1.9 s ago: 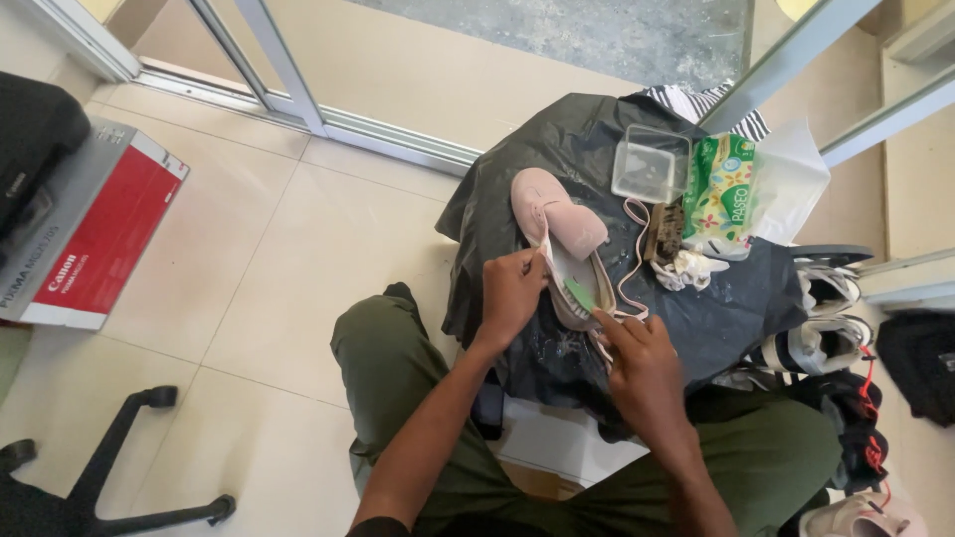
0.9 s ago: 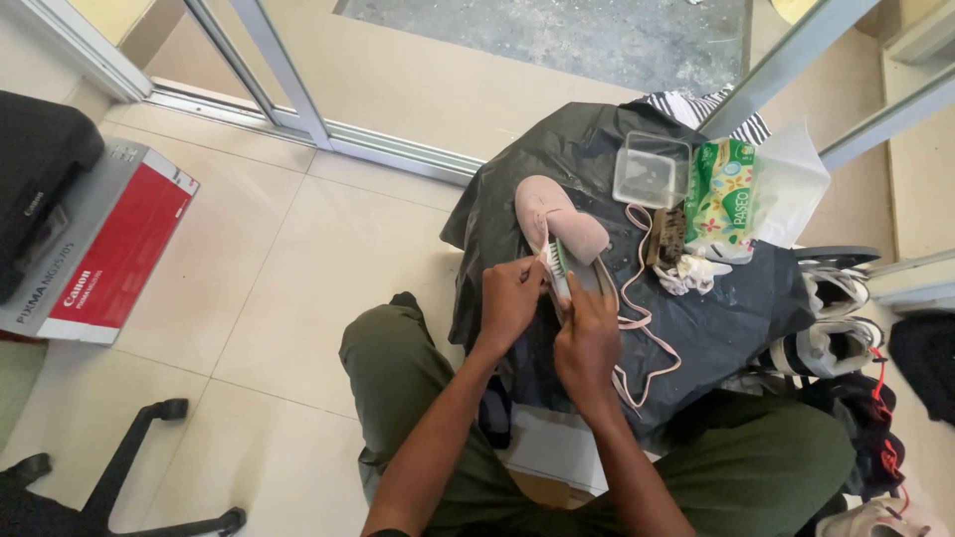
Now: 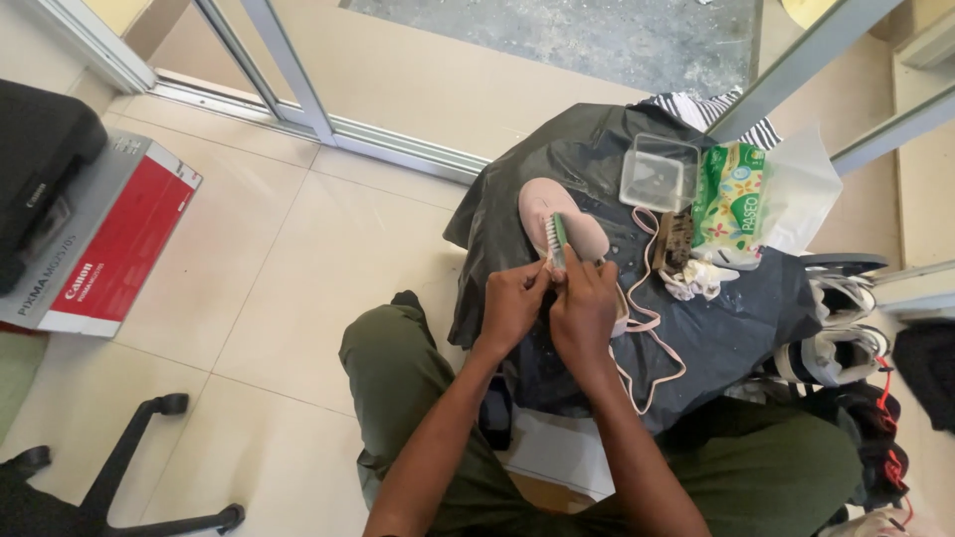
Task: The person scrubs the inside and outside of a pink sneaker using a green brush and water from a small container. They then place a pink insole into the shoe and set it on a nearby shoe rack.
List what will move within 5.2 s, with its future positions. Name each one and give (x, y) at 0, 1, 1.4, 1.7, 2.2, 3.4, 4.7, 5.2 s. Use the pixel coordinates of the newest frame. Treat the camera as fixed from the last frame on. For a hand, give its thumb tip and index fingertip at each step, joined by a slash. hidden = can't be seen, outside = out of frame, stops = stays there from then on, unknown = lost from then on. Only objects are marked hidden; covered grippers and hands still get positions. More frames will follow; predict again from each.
pink sneaker: (567, 251) (570, 249) (571, 251) (572, 251) (597, 269) stops
green scrubbing brush: (564, 252) (566, 250) (573, 267) (575, 287) (720, 308) (646, 205) (687, 173) (681, 174)
left hand: (548, 267)/(554, 256) (549, 267)/(555, 256) (551, 267)/(558, 257) (548, 265)/(557, 260) (575, 266)/(542, 280) (598, 237)/(581, 220) (590, 251)/(587, 244) (589, 246)/(576, 244)
right hand: (559, 275)/(565, 250) (558, 273)/(566, 249) (574, 295)/(574, 266) (573, 312)/(574, 285) (723, 338)/(705, 321) (631, 213)/(634, 213) (684, 181)/(689, 176) (681, 186)/(682, 180)

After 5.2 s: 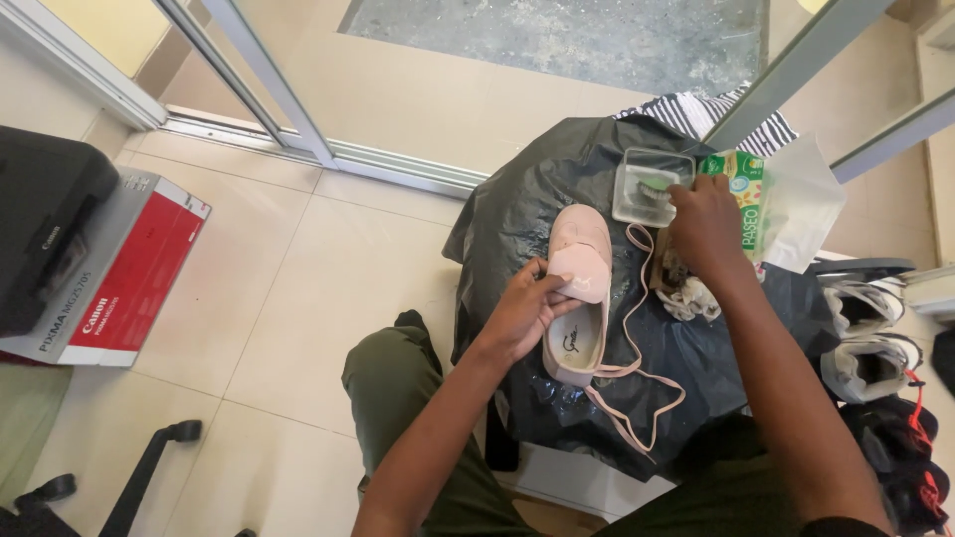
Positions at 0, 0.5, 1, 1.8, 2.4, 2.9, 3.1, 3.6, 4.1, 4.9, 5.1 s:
green scrubbing brush: (671, 188) (656, 234) (597, 276) (582, 306) (584, 267) (579, 263) (570, 306) (569, 306) (571, 291) (564, 291) (578, 289)
left hand: (569, 273)/(558, 270) (567, 276)/(571, 267) (568, 292)/(577, 269) (568, 302)/(575, 258) (576, 309)/(581, 254) (578, 307)/(579, 250) (577, 303)/(580, 253) (551, 335)/(576, 250) (559, 352)/(580, 255) (572, 342)/(579, 259) (561, 342)/(582, 256)
right hand: (672, 200)/(673, 194) (660, 257)/(657, 233) (586, 303)/(595, 273) (570, 340)/(580, 312) (573, 300)/(580, 268) (572, 294)/(577, 262) (578, 349)/(565, 310) (549, 353)/(565, 315) (552, 333)/(567, 297) (549, 335)/(561, 297) (585, 333)/(574, 293)

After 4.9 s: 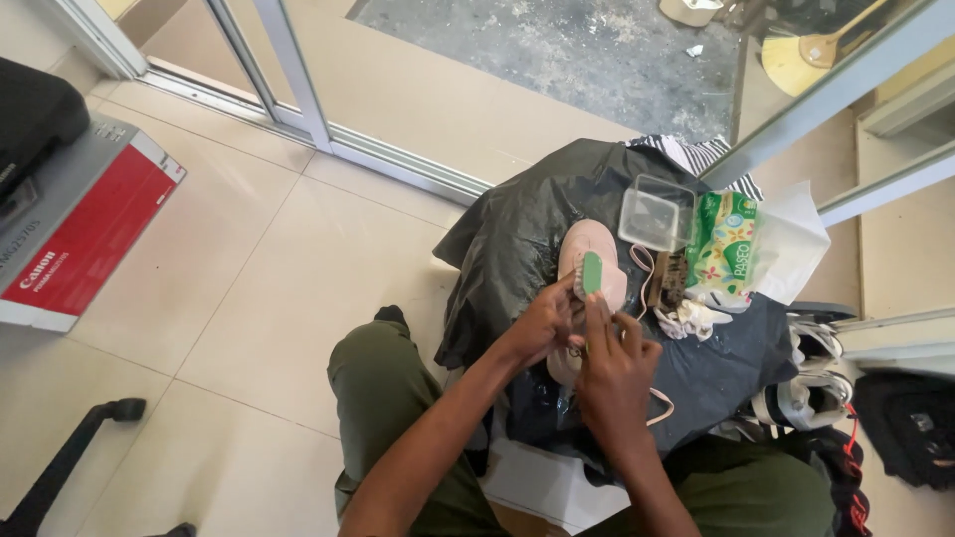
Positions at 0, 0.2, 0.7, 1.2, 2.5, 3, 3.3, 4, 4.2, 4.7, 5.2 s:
green scrubbing brush: (592, 295) (603, 295) (606, 311) (617, 269) (614, 328) (617, 334) (616, 298) (605, 337) (616, 293) (612, 286) (600, 300)
left hand: (586, 346)/(601, 268) (577, 345)/(603, 266) (594, 306)/(602, 267) (594, 309)/(597, 264) (587, 308)/(593, 270) (588, 307)/(590, 268) (591, 309)/(594, 264) (588, 311)/(590, 267) (592, 313)/(595, 265) (594, 311)/(602, 266) (566, 349)/(603, 265)
right hand: (571, 337)/(590, 301) (602, 338)/(601, 298) (610, 355)/(615, 314) (605, 295)/(618, 268) (618, 373)/(617, 330) (620, 387)/(615, 336) (598, 330)/(613, 299) (590, 373)/(602, 339) (604, 319)/(616, 293) (597, 322)/(610, 285) (589, 343)/(595, 303)

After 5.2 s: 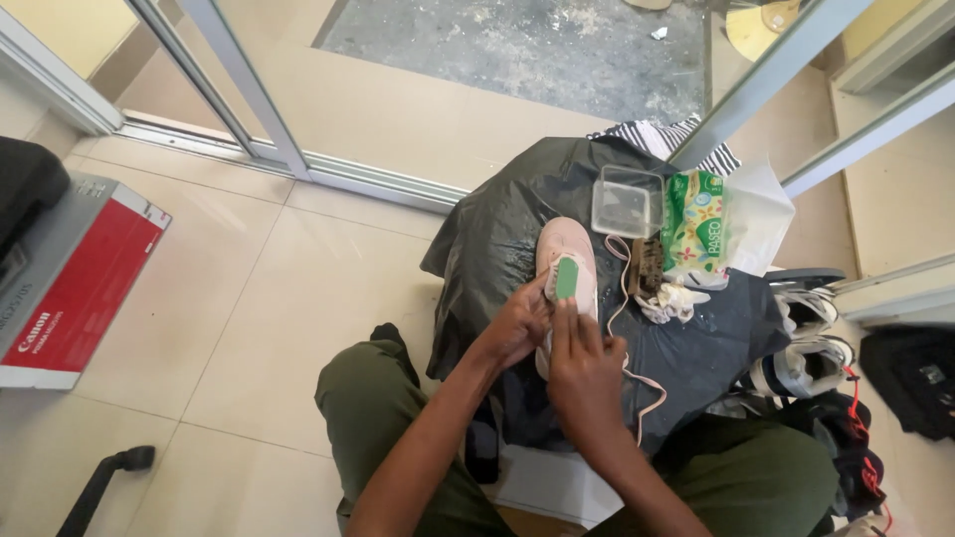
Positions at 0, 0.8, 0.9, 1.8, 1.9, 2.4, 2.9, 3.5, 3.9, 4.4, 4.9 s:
green scrubbing brush: (566, 300) (573, 274) (566, 295) (574, 276) (570, 295) (566, 304) (579, 325) (596, 294) (582, 322) (591, 292) (588, 304)
left hand: (542, 351)/(570, 264) (554, 350)/(571, 266) (550, 351)/(571, 267) (547, 352)/(572, 261) (550, 354)/(570, 265) (551, 341)/(576, 261) (552, 348)/(580, 261) (563, 302)/(577, 259) (574, 293)/(573, 263) (573, 293)/(571, 264) (565, 293)/(566, 265)
right hand: (561, 343)/(560, 304) (562, 306)/(568, 274) (558, 338)/(559, 300) (565, 317)/(571, 276) (558, 336)/(564, 297) (564, 344)/(562, 308) (584, 360)/(583, 328) (594, 327)/(597, 297) (576, 356)/(582, 328) (581, 320)/(594, 293) (582, 335)/(593, 308)

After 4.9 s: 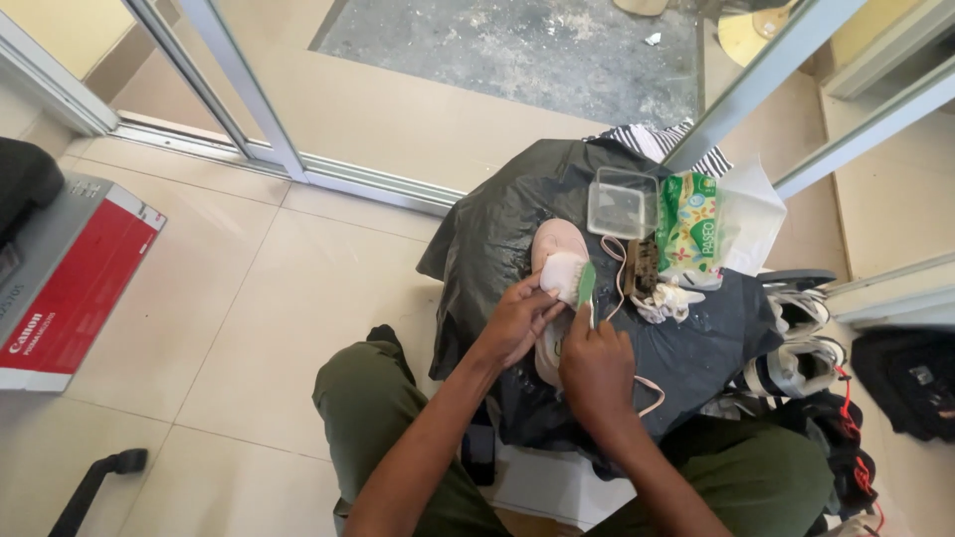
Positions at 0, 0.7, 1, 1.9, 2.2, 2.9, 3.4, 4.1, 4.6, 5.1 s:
green scrubbing brush: (583, 303) (585, 302) (591, 306) (582, 276) (580, 285) (580, 287) (577, 285) (581, 290) (585, 311) (589, 317)
right hand: (577, 334)/(588, 307) (578, 337)/(590, 309) (585, 333)/(593, 305) (572, 312)/(586, 279) (579, 323)/(585, 286) (576, 316)/(583, 290) (573, 315)/(581, 290) (568, 320)/(584, 294) (571, 343)/(586, 313) (571, 351)/(588, 321)

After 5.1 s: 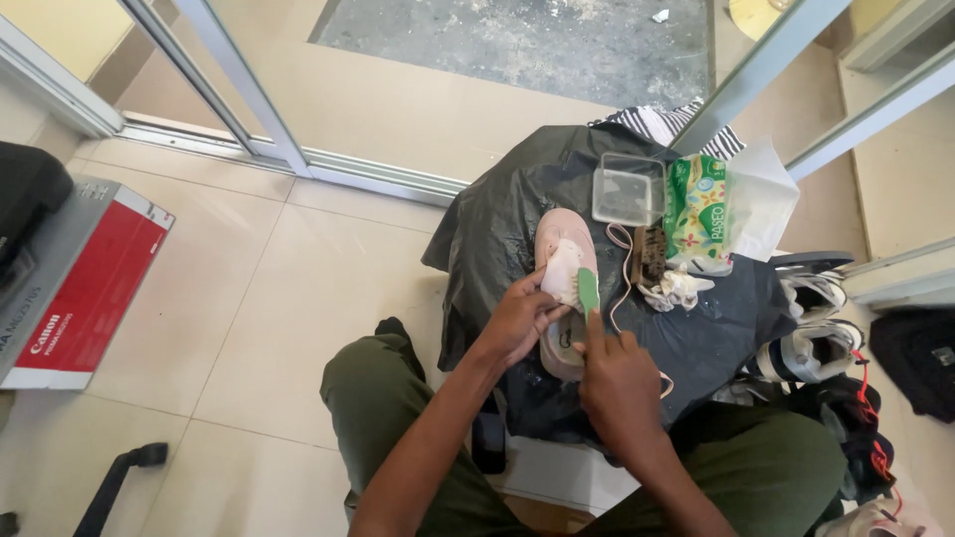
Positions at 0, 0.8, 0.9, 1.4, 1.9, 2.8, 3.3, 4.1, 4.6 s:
green scrubbing brush: (592, 310) (599, 302) (593, 315) (585, 297) (580, 275) (712, 351) (706, 354) (685, 338) (685, 338)
left hand: (562, 298)/(561, 262) (560, 292)/(560, 257) (561, 291)/(558, 259) (563, 296)/(566, 261) (568, 298)/(570, 259) (556, 257)/(576, 227) (585, 241)/(572, 212) (558, 242)/(561, 220) (561, 239)/(566, 218)
right hand: (574, 345)/(592, 314) (581, 340)/(600, 305) (572, 355)/(592, 319) (568, 334)/(584, 299) (570, 307)/(584, 280) (731, 370)/(722, 365) (709, 378)/(712, 369) (605, 239)/(613, 238) (599, 234)/(607, 237)

